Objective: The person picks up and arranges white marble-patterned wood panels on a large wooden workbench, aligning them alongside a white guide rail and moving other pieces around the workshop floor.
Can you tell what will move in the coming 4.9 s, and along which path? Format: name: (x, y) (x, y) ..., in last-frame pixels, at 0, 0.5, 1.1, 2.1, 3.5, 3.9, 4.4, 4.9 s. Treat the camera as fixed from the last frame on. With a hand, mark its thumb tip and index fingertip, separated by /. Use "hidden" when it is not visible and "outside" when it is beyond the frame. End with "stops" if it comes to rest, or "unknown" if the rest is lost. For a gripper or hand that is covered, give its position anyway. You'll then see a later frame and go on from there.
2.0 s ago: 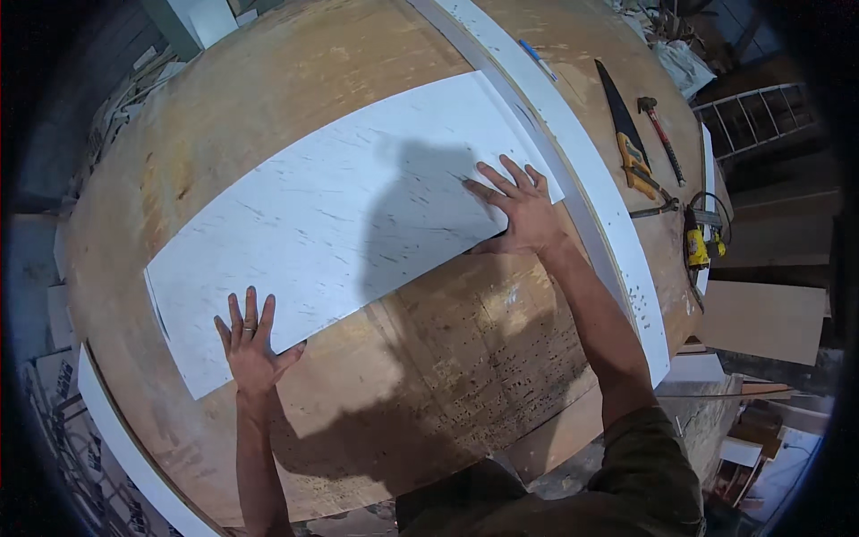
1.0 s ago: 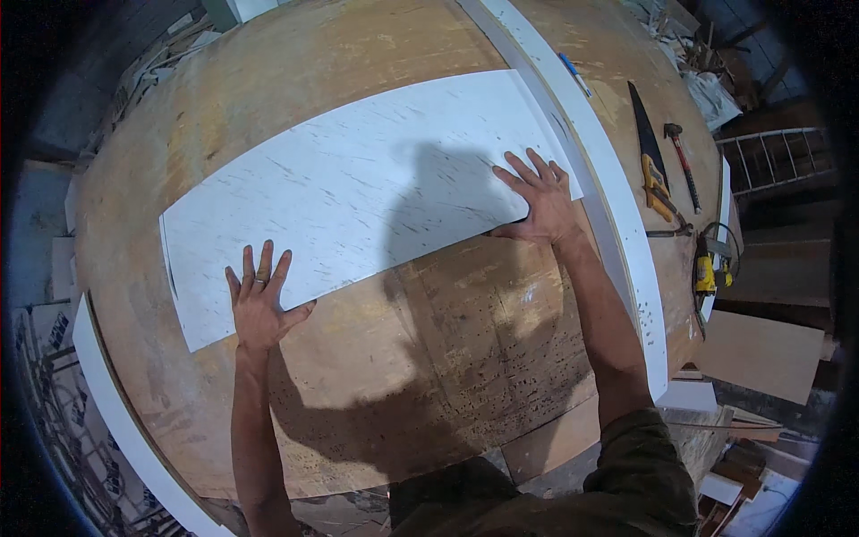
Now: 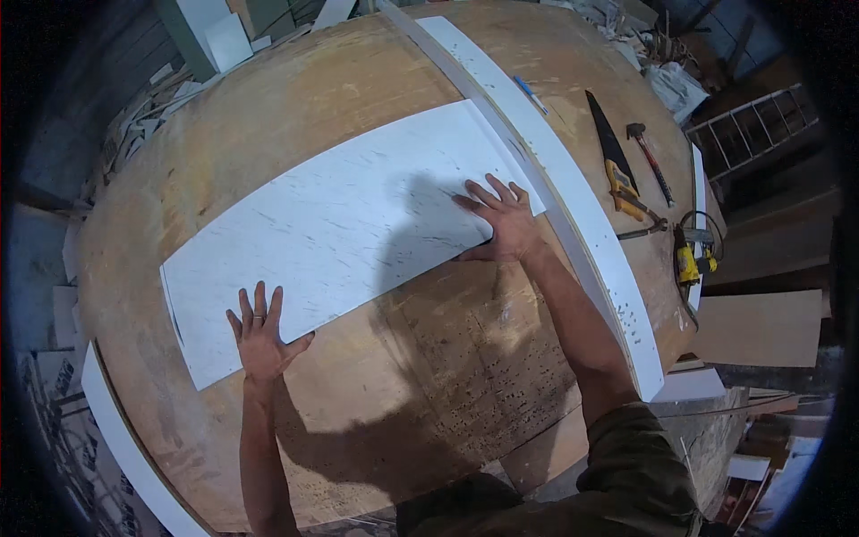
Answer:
white marble-patterned panel: (354, 226) (357, 219) (346, 225) (343, 207) (259, 131) (264, 114) (219, 195) (219, 195)
right hand: (467, 254)/(461, 194) (463, 251)/(458, 190) (458, 240)/(454, 182) unknown

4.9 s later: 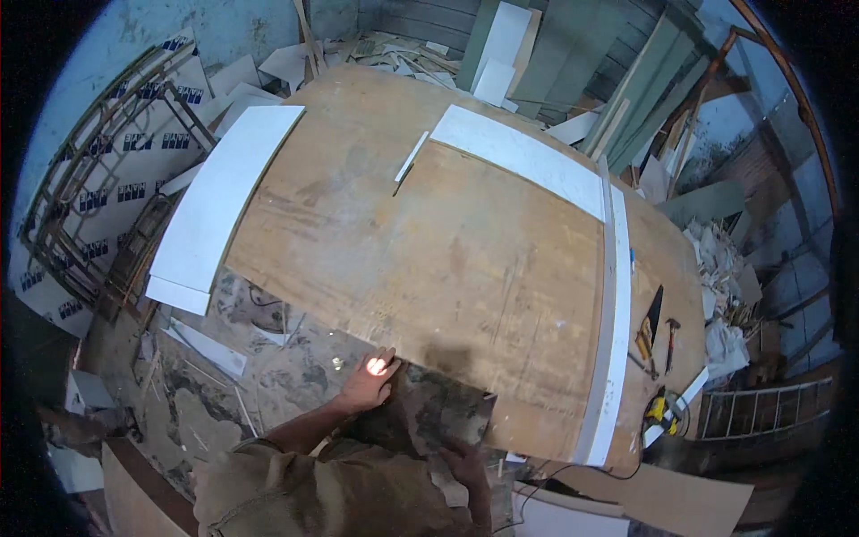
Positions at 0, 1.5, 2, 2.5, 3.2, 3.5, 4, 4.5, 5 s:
left hand: (390, 384)/(399, 358) (318, 378)/(317, 379) (372, 417)/(364, 422) (304, 402)/(309, 411) (348, 388)/(341, 389) (376, 418)/(368, 419) (320, 415)/(314, 422) (273, 435)/(270, 437) (214, 391)/(220, 397)
right hand: (444, 448)/(446, 433) (397, 487)/(402, 482) (499, 462)/(495, 462) (428, 452)/(434, 444) (376, 513)/(376, 516) (438, 481)/(443, 476) (443, 460)/(442, 461) (411, 446)/(420, 447) (318, 399)/(324, 392)

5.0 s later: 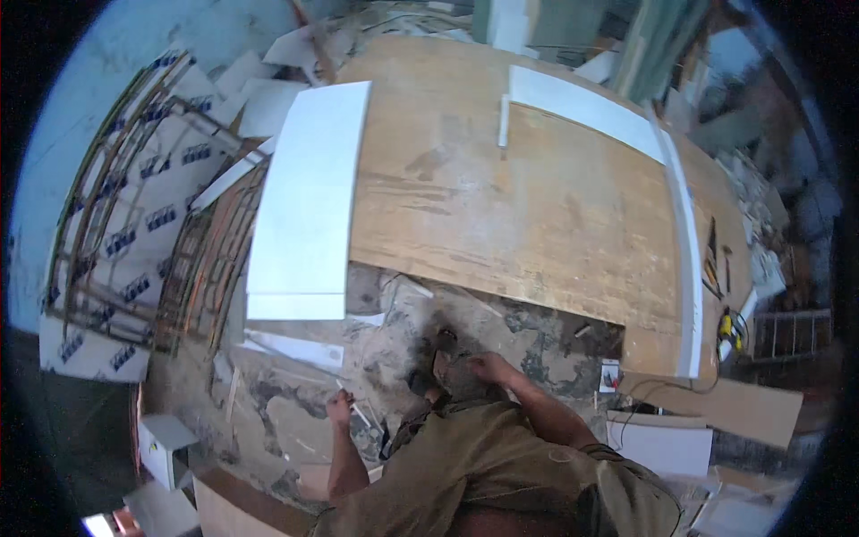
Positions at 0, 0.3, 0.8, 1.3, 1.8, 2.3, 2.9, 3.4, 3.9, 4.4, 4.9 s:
glossy white panel: (309, 188) (309, 188) (312, 197) (311, 192) (340, 214) (356, 229) (529, 291) (560, 279) (582, 283) (598, 294) (622, 270)
left hand: (341, 388)/(348, 392) (292, 361)/(302, 364) (275, 273)/(262, 270) (285, 278)/(277, 275) (326, 312)/(324, 321) (359, 324)/(354, 331) (419, 272)/(427, 281) (475, 282)/(482, 292) (491, 298)/(488, 299) (502, 296)/(516, 291) (473, 294)/(485, 263)
right hand: (469, 365)/(469, 357) (435, 331)/(433, 324) (367, 292)/(373, 278) (360, 287)/(369, 282) (434, 321)/(426, 327) (419, 323)/(410, 335) (608, 369)/(604, 373) (640, 339)/(642, 336) (642, 352)/(643, 351) (632, 364)/(624, 364) (648, 353)/(645, 350)

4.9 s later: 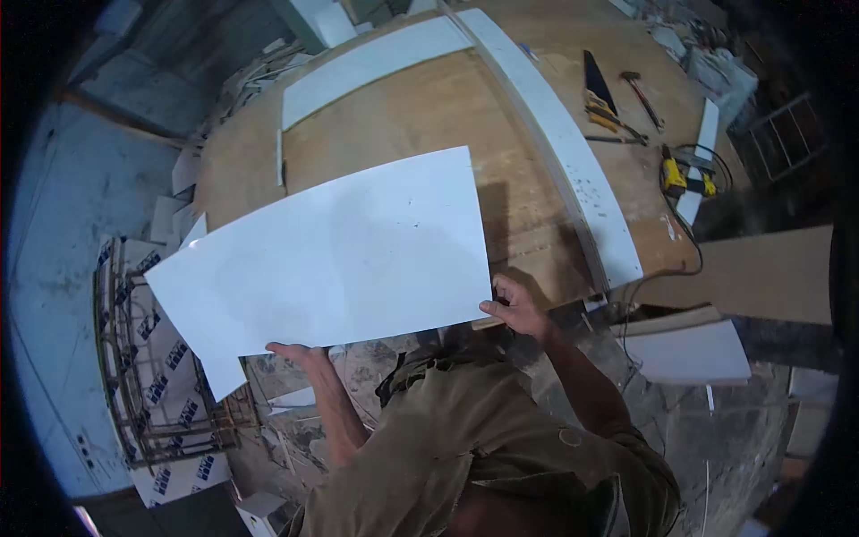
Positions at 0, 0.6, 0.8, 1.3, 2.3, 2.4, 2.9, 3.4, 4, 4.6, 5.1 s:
glossy white panel: (336, 258) (267, 281) (246, 304) (144, 308) (399, 223) (399, 208) (216, 220) (295, 281) (329, 287) (362, 280) (360, 286)
left hand: (266, 343)/(280, 309) (253, 358)/(260, 333) (246, 384)/(249, 353) (179, 409)/(200, 399) (298, 246)/(292, 267) (284, 243)/(281, 265) (146, 287)/(167, 271) (214, 352)/(232, 330) (260, 357)/(273, 336) (291, 339)/(303, 320) (303, 343)/(314, 321)
right hand: (481, 301)/(484, 295) (451, 280)/(441, 262) (441, 285)/(437, 275) (378, 246)/(372, 224) (458, 272)/(446, 276) (456, 264)/(452, 263) (442, 246)/(433, 248) (448, 245)/(436, 238) (442, 231)/(443, 238) (454, 226)/(454, 227) (447, 211)/(459, 225)

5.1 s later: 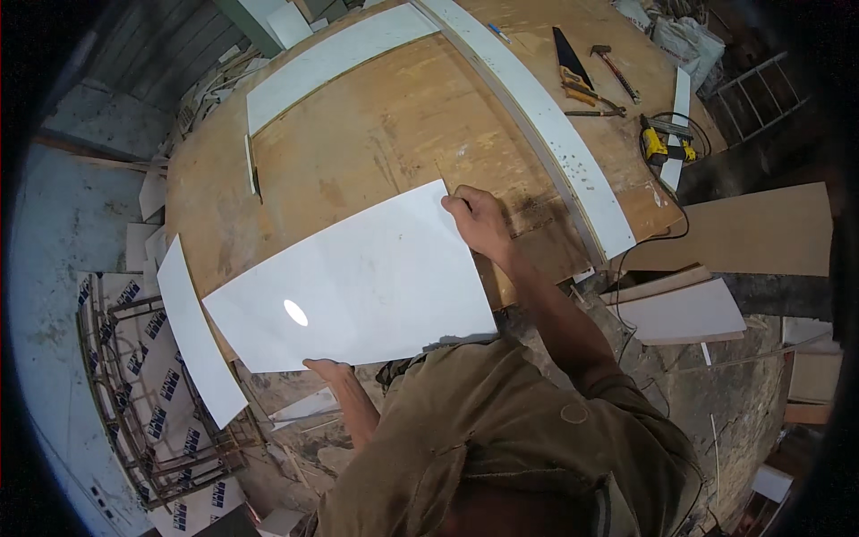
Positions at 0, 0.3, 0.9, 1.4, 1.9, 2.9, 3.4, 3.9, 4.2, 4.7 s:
glossy white panel: (356, 286) (354, 291) (355, 295) (354, 304) (342, 295) (383, 256) (410, 225) (417, 216) (388, 220) (384, 229)
left hand: (301, 352)/(308, 327) (305, 356)/(312, 329) (308, 360)/(314, 337) (314, 365)/(331, 353) (329, 347)/(352, 345) (356, 301)/(377, 307) (369, 276)/(399, 290) (384, 269)/(404, 292) (412, 280)/(419, 302) (412, 458)/(405, 445)
right hand: (443, 197)/(457, 211) (456, 196)/(457, 210) (452, 205)/(467, 216) (458, 193)/(460, 201) (470, 176)/(468, 186) (499, 228)/(504, 202) (484, 259)/(484, 231) (492, 241)/(488, 220) (498, 241)/(502, 218) (402, 383)/(399, 372)

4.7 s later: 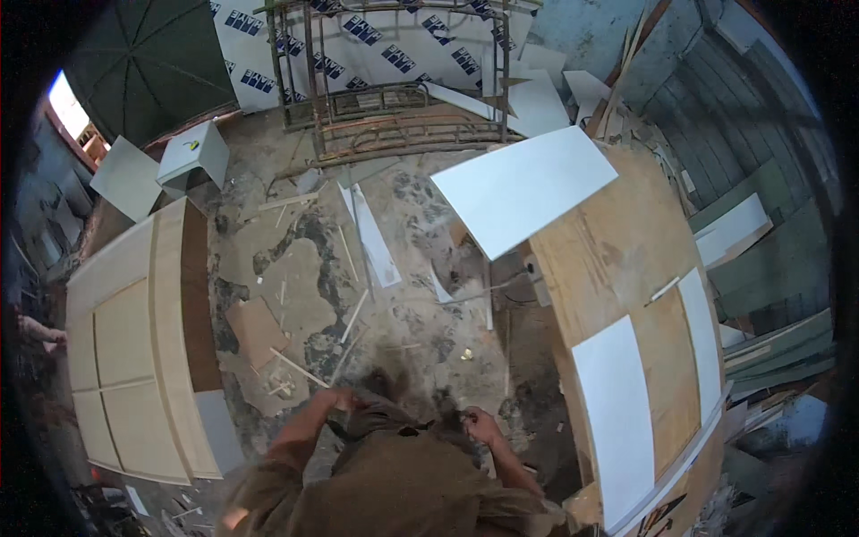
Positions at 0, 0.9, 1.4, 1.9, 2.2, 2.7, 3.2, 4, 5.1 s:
white square offcut board: (537, 105) (537, 105) (537, 105) (537, 105) (537, 105) (537, 105) (528, 101) (547, 92) (623, 125)
left hand: (362, 419)/(368, 403) (298, 219)/(302, 228) (342, 143)/(338, 152) (407, 120)/(403, 126) (450, 105)/(444, 111) (495, 119)/(491, 122) (486, 103)/(479, 96) (501, 80)/(502, 80) (609, 49)/(613, 51)
right hand: (461, 416)/(464, 407) (359, 171)/(360, 174) (418, 171)/(421, 180) (431, 234)/(427, 235) (478, 187)/(481, 196) (517, 159)/(517, 165) (546, 158)/(541, 165) (524, 148)/(517, 152) (505, 137)/(499, 141)

